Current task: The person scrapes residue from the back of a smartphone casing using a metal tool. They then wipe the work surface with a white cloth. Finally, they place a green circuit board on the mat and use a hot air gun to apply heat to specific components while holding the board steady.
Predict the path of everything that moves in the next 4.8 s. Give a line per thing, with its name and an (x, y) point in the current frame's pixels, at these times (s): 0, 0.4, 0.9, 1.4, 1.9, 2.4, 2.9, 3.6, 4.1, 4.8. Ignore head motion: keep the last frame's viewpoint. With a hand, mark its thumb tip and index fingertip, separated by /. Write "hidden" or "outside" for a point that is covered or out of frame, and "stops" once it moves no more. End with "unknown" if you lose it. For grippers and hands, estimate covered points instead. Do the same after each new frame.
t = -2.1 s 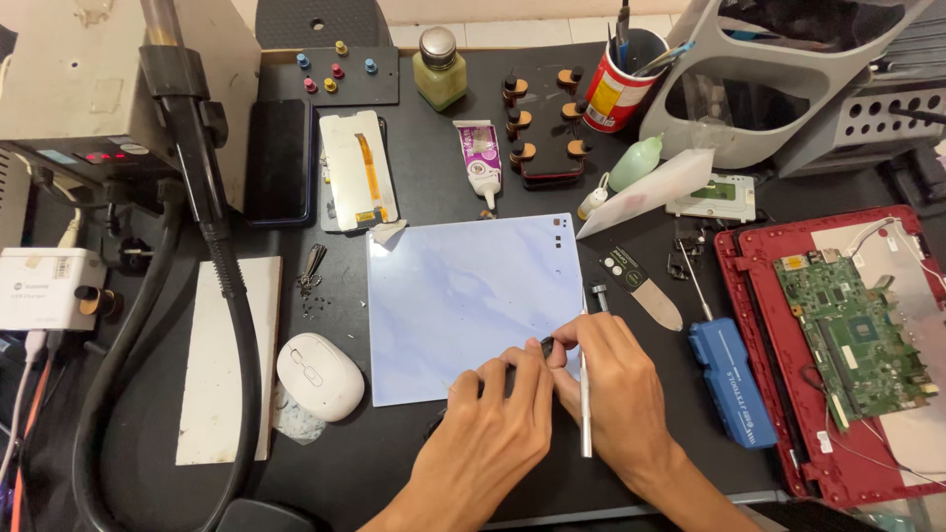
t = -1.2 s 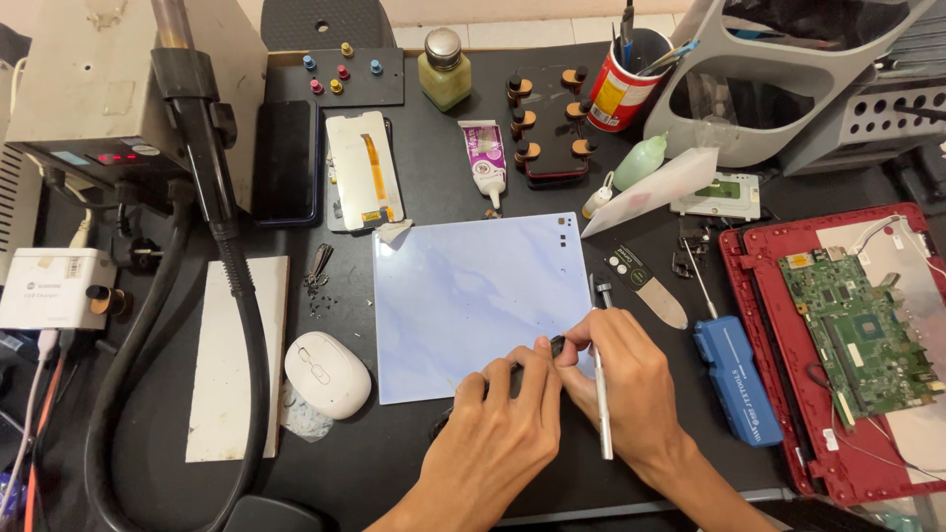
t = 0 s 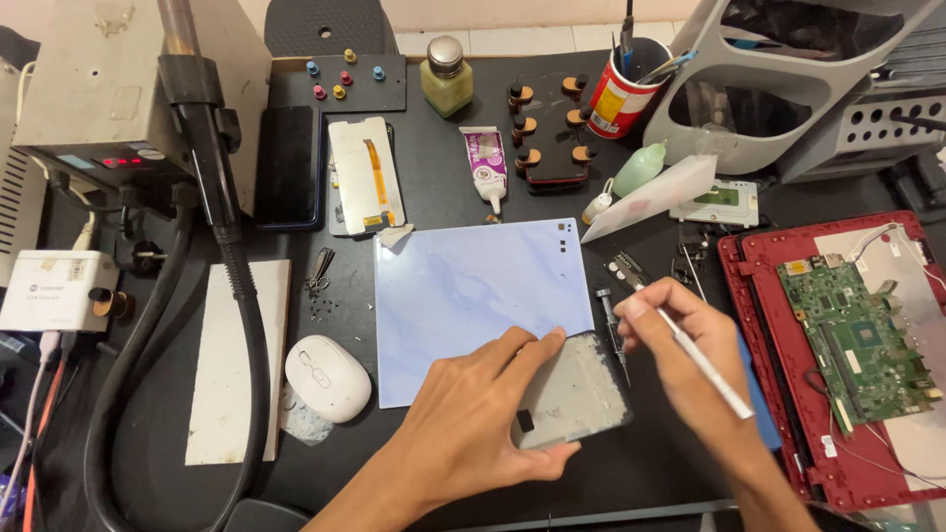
black and grey smartphone casing: (538, 402) (542, 409) (519, 396) (520, 394) (519, 392) (515, 387) (558, 413) (546, 330) (504, 299) (441, 336)
silver metal scraper knife: (684, 343) (685, 374) (616, 394) (604, 383) (600, 380) (604, 378) (718, 356) (706, 348) (654, 355) (618, 445)
left hand: (563, 455)/(557, 333) (564, 467)/(566, 343) (528, 401)/(544, 344) (525, 401)/(543, 345) (526, 398)/(542, 343) (522, 406)/(537, 339) (582, 473)/(578, 345) (552, 380)/(498, 269) (471, 310)/(400, 268) (363, 298)/(495, 269)
right hand: (631, 305)/(620, 316) (620, 358)/(616, 346) (578, 367)/(595, 348) (566, 359)/(583, 348) (562, 357)/(580, 351) (566, 358)/(583, 349) (661, 315)/(657, 339) (630, 315)/(620, 305) (603, 326)/(596, 324) (559, 415)/(566, 385)

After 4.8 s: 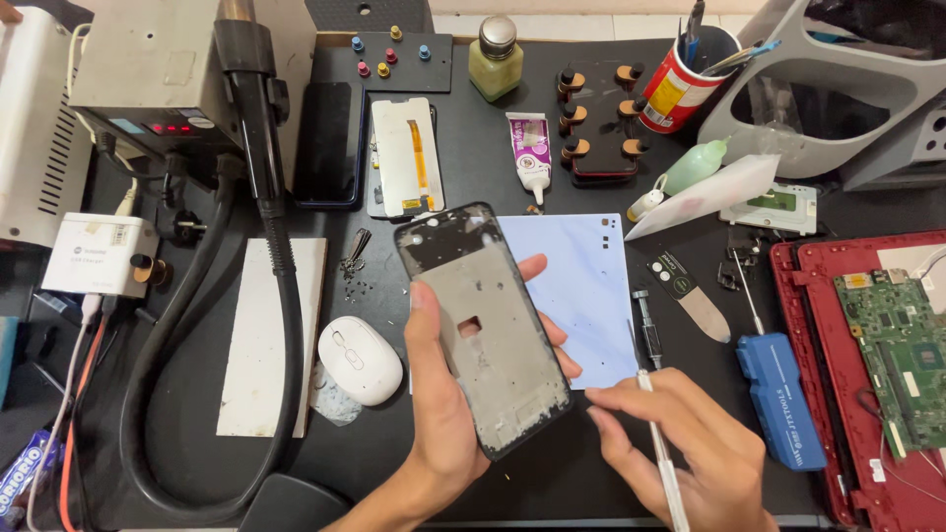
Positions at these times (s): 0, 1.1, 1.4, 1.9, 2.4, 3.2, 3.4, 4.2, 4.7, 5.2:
black and grey smartphone casing: (483, 328) (574, 452) (591, 460) (570, 450) (566, 458) (571, 467) (584, 474) (500, 308) (500, 323) (486, 310)
silver metal scraper knife: (661, 454) (631, 400) (612, 393) (607, 389) (609, 391) (611, 394) (613, 396) (691, 345) (703, 346) (626, 404)
left hand: (409, 285)/(540, 263) outside/(579, 349) outside/(590, 359) (571, 524)/(581, 350) (575, 526)/(581, 352) (581, 530)/(585, 361) outside/(591, 370) (417, 264)/(571, 264) (410, 279)/(572, 270) (508, 309)/(493, 269)
right hand: (597, 417)/(608, 388) (572, 384)/(560, 373) (563, 374)/(563, 387) (558, 369)/(569, 382) (561, 367)/(571, 382) (562, 366)/(569, 381) (573, 368)/(573, 384) (662, 306)/(678, 312) (667, 305)/(667, 296) (598, 375)/(601, 361)

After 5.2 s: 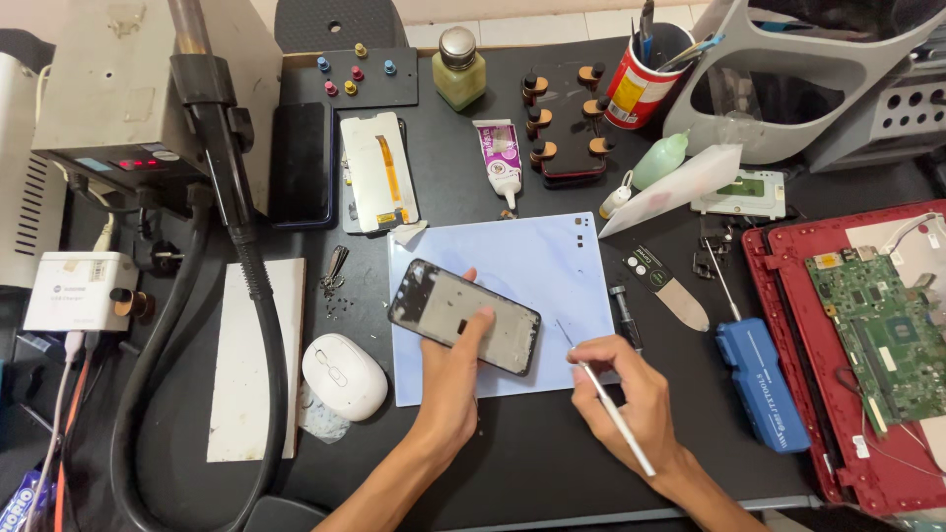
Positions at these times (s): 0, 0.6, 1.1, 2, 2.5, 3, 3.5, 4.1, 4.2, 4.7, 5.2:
black and grey smartphone casing: (464, 316) (469, 319) (469, 318) (467, 320) (468, 320) (469, 317) (470, 320) (470, 319) (470, 320) (469, 315) (487, 312)
silver metal scraper knife: (606, 399) (589, 386) (609, 416) (584, 388) (584, 387) (588, 383) (595, 385) (591, 387) (591, 387) (623, 362) (615, 347)
left hand: (485, 313)/(470, 275) (498, 319)/(478, 285) (495, 318)/(482, 292) (493, 316)/(482, 295) (492, 319)/(481, 295) (493, 316)/(485, 290) (493, 318)/(487, 293) (493, 317)/(488, 294) (493, 318)/(489, 297) (490, 313)/(488, 291) (518, 320)/(506, 283)
right hand: (578, 373)/(580, 358) (558, 355)/(572, 352) (583, 391)/(602, 379) (553, 356)/(564, 350) (553, 357)/(562, 351) (555, 357)/(564, 349) (562, 358)/(571, 355) (560, 361)/(569, 358) (559, 361)/(568, 356) (591, 332)/(583, 324) (568, 331)/(572, 313)

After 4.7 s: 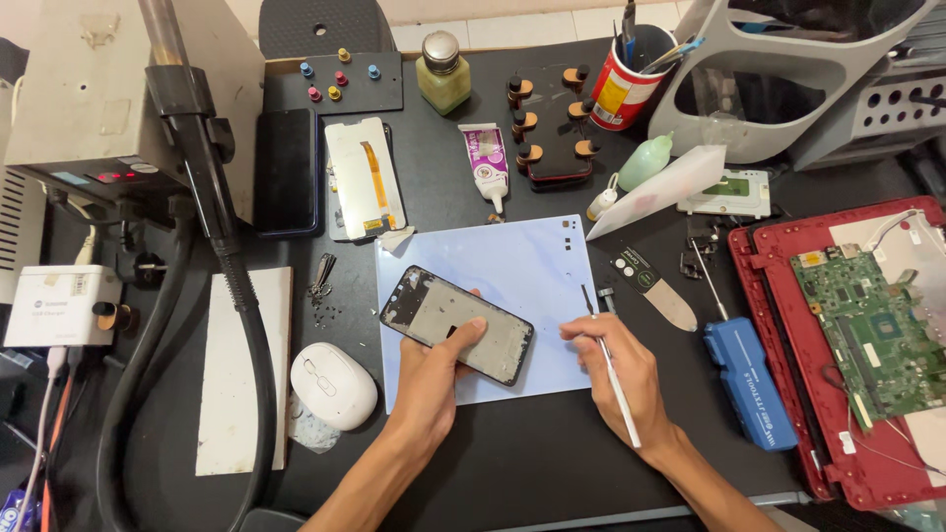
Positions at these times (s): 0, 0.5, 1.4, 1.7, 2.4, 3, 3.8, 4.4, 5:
black and grey smartphone casing: (457, 325) (474, 322) (503, 352) (507, 366) (526, 398) (527, 405) (503, 353) stops
silver metal scraper knife: (612, 369) (604, 354) (661, 356) (681, 378) (686, 376) (686, 375) (592, 403) (566, 390) (566, 391)
left hand: (478, 322)/(476, 299) (505, 330)/(493, 293) (522, 356)/(529, 310) (526, 372)/(537, 327) (552, 411)/(566, 358) (558, 407)/(571, 364) (513, 347)/(520, 348) stops
right hand: (579, 340)/(571, 332) (557, 339)/(560, 321) (633, 334)/(640, 314) (650, 351)/(656, 341) (652, 344)/(653, 327) (651, 344)/(660, 328) (556, 380)/(567, 370) (536, 368)/(548, 362) (535, 371)/(549, 365)

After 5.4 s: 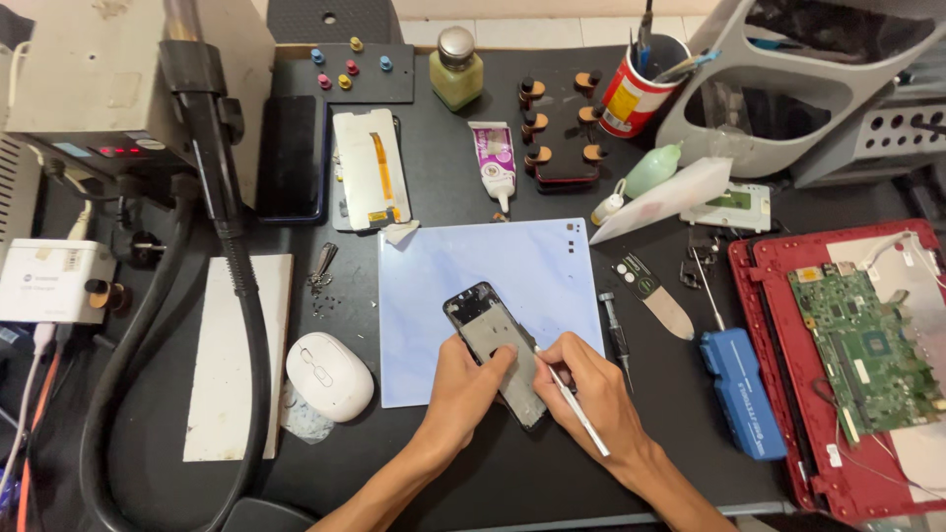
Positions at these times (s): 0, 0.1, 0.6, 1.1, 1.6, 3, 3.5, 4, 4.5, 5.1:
silver metal scraper knife: (565, 390) (566, 395) (565, 391) (564, 391) (562, 385) (569, 403) (568, 389) (579, 419) (589, 420) (573, 399)
left hand: (512, 345)/(520, 352) (510, 347)/(519, 350) (511, 345)/(517, 350) (512, 346)/(520, 353) (512, 344)/(516, 354) (482, 387)/(512, 345) (478, 383)/(507, 341) (480, 382)/(506, 334) stops
right hand: (536, 370)/(550, 363) (538, 375)/(551, 369) (538, 371)/(552, 363) (537, 370)/(553, 363) (534, 366)/(547, 356) (538, 373)/(550, 366) (541, 364)/(548, 354) (548, 394)/(558, 384) (555, 391)/(564, 379) (544, 373)/(553, 365)

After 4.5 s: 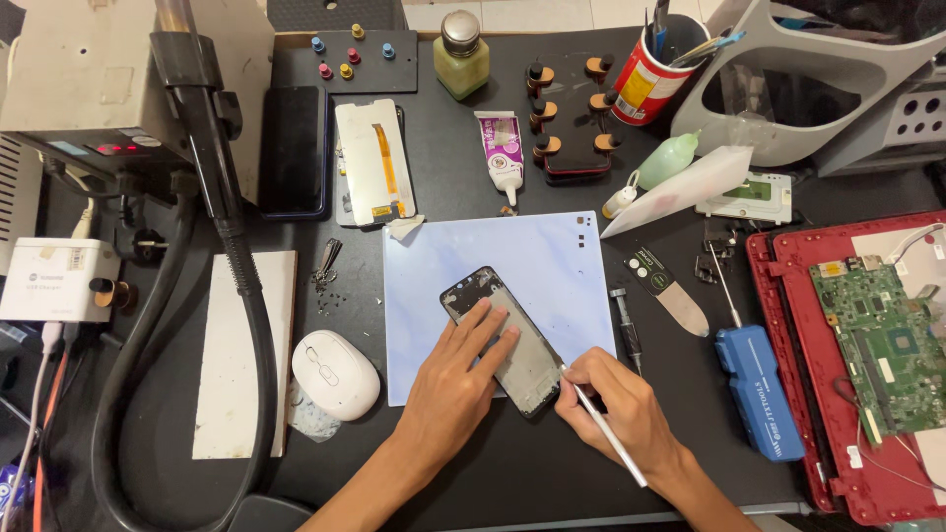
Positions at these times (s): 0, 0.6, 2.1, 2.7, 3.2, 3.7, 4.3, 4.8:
black and grey smartphone casing: (504, 343) (500, 340) (514, 353) (512, 353) (511, 355) (514, 357) (518, 359) (534, 377)
silver metal scraper knife: (597, 418) (581, 397) (597, 397) (581, 398) (574, 384) (578, 384) (580, 384) (582, 377)
left hand: (486, 376)/(513, 329) (485, 374)/(511, 328) (496, 388)/(522, 343) (496, 385)/(522, 341) (494, 385)/(520, 344) (495, 390)/(525, 346) (497, 389)/(528, 349) (509, 403)/(541, 361)
right hand: (562, 388)/(572, 377) (551, 370)/(560, 362) (564, 374)/(568, 360) (554, 373)/(563, 363) (549, 368)/(555, 353) (548, 363)/(558, 351) (549, 361)/(561, 352) (552, 353)/(561, 343)

